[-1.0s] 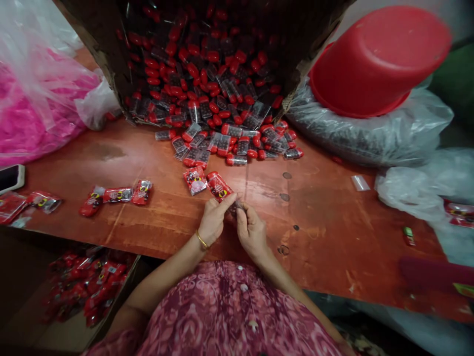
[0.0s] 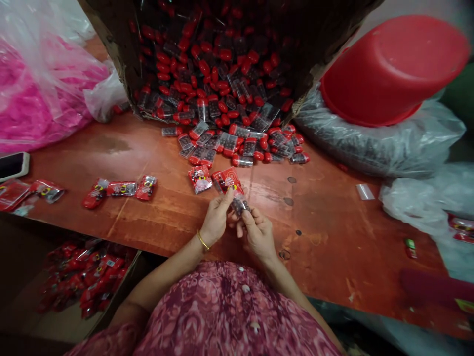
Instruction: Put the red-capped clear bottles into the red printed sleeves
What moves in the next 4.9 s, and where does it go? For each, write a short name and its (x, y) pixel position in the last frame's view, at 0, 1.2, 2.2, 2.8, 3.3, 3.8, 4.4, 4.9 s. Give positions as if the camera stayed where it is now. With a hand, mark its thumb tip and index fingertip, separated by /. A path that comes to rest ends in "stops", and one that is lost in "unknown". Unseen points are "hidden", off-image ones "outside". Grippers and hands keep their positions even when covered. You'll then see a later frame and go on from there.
red printed sleeve: (231, 184) (219, 200) (100, 216) stops
red printed sleeve: hidden hidden (197, 174) (229, 185) (228, 188) (225, 186) (225, 190) (232, 190)
red-capped clear bottle: hidden (220, 181) (253, 182) (259, 182) (258, 180) (253, 203) (247, 207) (246, 206)
left hand: (236, 191)/(246, 203) (233, 201)/(242, 204) (202, 179)/(204, 175) (231, 190)/(232, 195) (233, 188)/(227, 194) (229, 184)/(225, 192) (230, 187)/(228, 196) (239, 196)/(235, 193)
right hand: (245, 210)/(238, 212) (229, 208)/(241, 205) (248, 188)/(248, 181) (234, 190)/(232, 203) (249, 186)/(246, 189) (257, 203)/(255, 202) (252, 207)/(251, 205) (251, 206)/(251, 204)

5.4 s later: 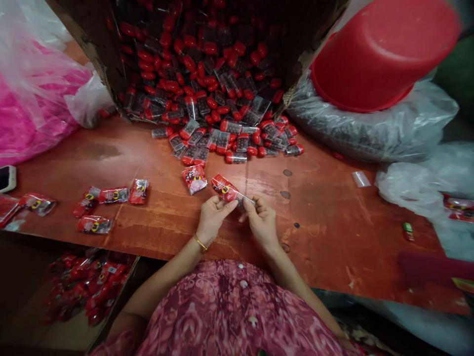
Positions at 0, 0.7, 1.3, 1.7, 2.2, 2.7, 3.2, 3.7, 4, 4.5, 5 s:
red printed sleeve: (225, 188) (219, 192) (226, 194) (133, 191) (104, 204) stops
red printed sleeve: hidden hidden hidden hidden (193, 176) (205, 178) (222, 189) (214, 182) (215, 182) (224, 186) (222, 187)
red-capped clear bottle: hidden hidden hidden hidden (239, 172) (252, 176) (252, 176) (239, 184) (249, 194) (247, 206) (242, 200)
left hand: (237, 200)/(234, 197) (237, 195)/(235, 200) (245, 202)/(244, 204) (140, 187)/(152, 183) (197, 182)/(194, 174) (208, 185)/(208, 178) (227, 192)/(223, 193) (213, 180)/(213, 184) (213, 180)/(212, 184) (225, 184)/(221, 191) (233, 188)/(227, 189)
right hand: (244, 200)/(243, 201) (235, 203)/(233, 204) (232, 208)/(234, 213) (216, 166)/(222, 153) (235, 175)/(233, 163) (212, 193)/(212, 185) (229, 192)/(227, 203) (246, 185)/(237, 177) (247, 199)/(246, 195) (249, 218)/(239, 202) (245, 210)/(245, 192)

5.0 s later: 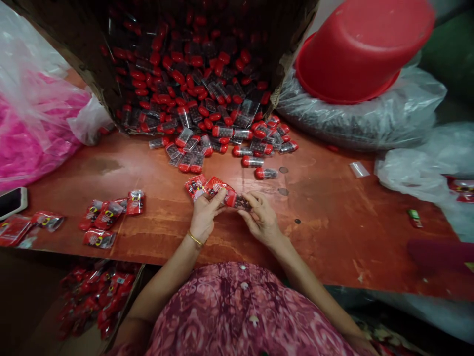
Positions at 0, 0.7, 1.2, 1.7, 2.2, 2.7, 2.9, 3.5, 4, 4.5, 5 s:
red printed sleeve: (218, 190) (220, 186) (202, 189) (212, 186) (121, 193) (116, 206) stops
red-capped clear bottle: (238, 201) (233, 198) (214, 196) hidden hidden hidden hidden hidden hidden hidden hidden
red printed sleeve: hidden hidden hidden hidden hidden hidden (198, 182) (221, 188) (219, 188) (223, 192) (222, 186)
red-capped clear bottle: (266, 173) (266, 173) (266, 173) (266, 173) (263, 173) (253, 179) (256, 178) (256, 178) (256, 179) (243, 207) (238, 200)
left hand: (228, 189)/(223, 191) (232, 192)/(230, 193) (216, 193)/(217, 192) (222, 193)/(224, 195) (124, 188)/(143, 184) unknown
right hand: (242, 211)/(240, 192) (232, 200)/(231, 197) (218, 201)/(222, 198) (220, 203)/(223, 204) (246, 177)/(251, 169) (248, 184)/(252, 173) (237, 190)/(237, 183) (226, 192)/(228, 205) (257, 180)/(259, 174) (237, 212)/(236, 210) (232, 202)/(233, 200)

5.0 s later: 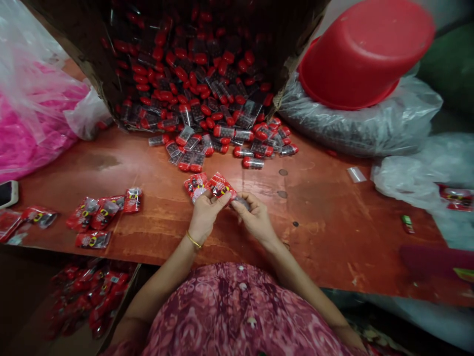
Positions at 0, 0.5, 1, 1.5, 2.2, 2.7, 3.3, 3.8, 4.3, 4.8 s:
red printed sleeve: (222, 187) (215, 186) (214, 184) (213, 187) (107, 227) stops
red-capped clear bottle: (238, 202) (230, 201) (227, 197) hidden hidden hidden hidden hidden hidden hidden
red printed sleeve: hidden hidden hidden hidden (197, 183) (197, 179) (211, 171) (225, 171) (215, 169) (221, 177)
red-capped clear bottle: (253, 163) (253, 163) (253, 163) (253, 163) (247, 181) (253, 182) stops
left hand: (232, 193)/(225, 189) (223, 187)/(221, 188) (225, 189)/(227, 194) (224, 192)/(226, 197) (203, 188)/(199, 182) (205, 183)/(200, 175) (211, 171)/(212, 169) (226, 178)/(223, 188) (211, 178)/(206, 181) (222, 177)/(222, 188)
right hand: (232, 203)/(233, 201) (232, 204)/(233, 203) (228, 199)/(230, 201) (221, 199)/(226, 203) (242, 188)/(247, 177) (225, 197)/(224, 191) (230, 187)/(230, 181) (234, 176)/(230, 186) (221, 172)/(217, 180) (227, 180)/(229, 193)

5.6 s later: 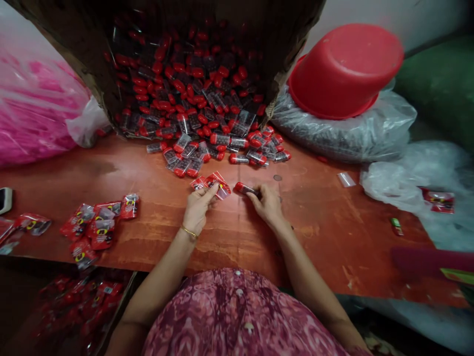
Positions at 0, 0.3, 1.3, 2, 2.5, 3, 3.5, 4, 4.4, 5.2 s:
red printed sleeve: (219, 185) (222, 188) (223, 194) (229, 193) (224, 201) (214, 185) (209, 186) (137, 202) (139, 202) (136, 206)
red-capped clear bottle: (247, 190) (245, 207) (239, 216) (245, 211) (239, 222) (225, 198) hidden hidden hidden hidden
bunch of red-capped clear bottles: (184, 160) (184, 160) (184, 160) (184, 160) (184, 160) (184, 160) (184, 160) (176, 156) (189, 148) (253, 178)
left hand: (222, 183)/(218, 191) (224, 185)/(219, 195) (225, 188)/(222, 198) (234, 197)/(228, 195) (240, 214)/(236, 212) (223, 190)/(225, 191) (213, 189)/(218, 195) (144, 194)/(153, 192) (135, 203)/(150, 194) (141, 213)/(147, 208)
right hand: (246, 192)/(250, 193) (252, 207)/(245, 201) (241, 226)/(238, 208) (239, 218)/(245, 202) (234, 225)/(235, 209) (221, 204)/(224, 189) (212, 199)/(219, 199) (180, 169)/(183, 163) (188, 170)/(177, 158) (207, 191)/(217, 190)

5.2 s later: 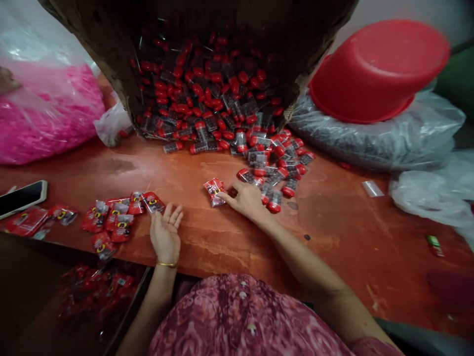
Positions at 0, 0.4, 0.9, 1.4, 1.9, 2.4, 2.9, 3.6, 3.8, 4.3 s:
red printed sleeve: hidden (213, 189) (225, 190) (217, 191) (228, 191) (230, 192) (240, 196) (240, 201) (242, 203) (238, 197)
red-capped clear bottle: hidden hidden hidden (242, 176) (259, 185) (260, 205) (258, 217) (256, 219) (253, 221) (252, 212)
left hand: (158, 211)/(164, 207) (166, 219)/(137, 211) (227, 195)/(227, 203) (220, 188)/(222, 192) (229, 190)/(226, 194) (231, 189)/(229, 192) (242, 195)/(238, 203) (242, 195)/(238, 204) (243, 197)/(238, 207) (251, 203)/(244, 200)
right hand: (221, 192)/(230, 192) (225, 187)/(223, 188) (228, 197)/(226, 200) (234, 180)/(230, 186) (258, 189)/(258, 184) (268, 204)/(259, 210) (261, 216)/(258, 215) (261, 218)/(257, 218) (259, 220)/(253, 220) (260, 213)/(254, 212)

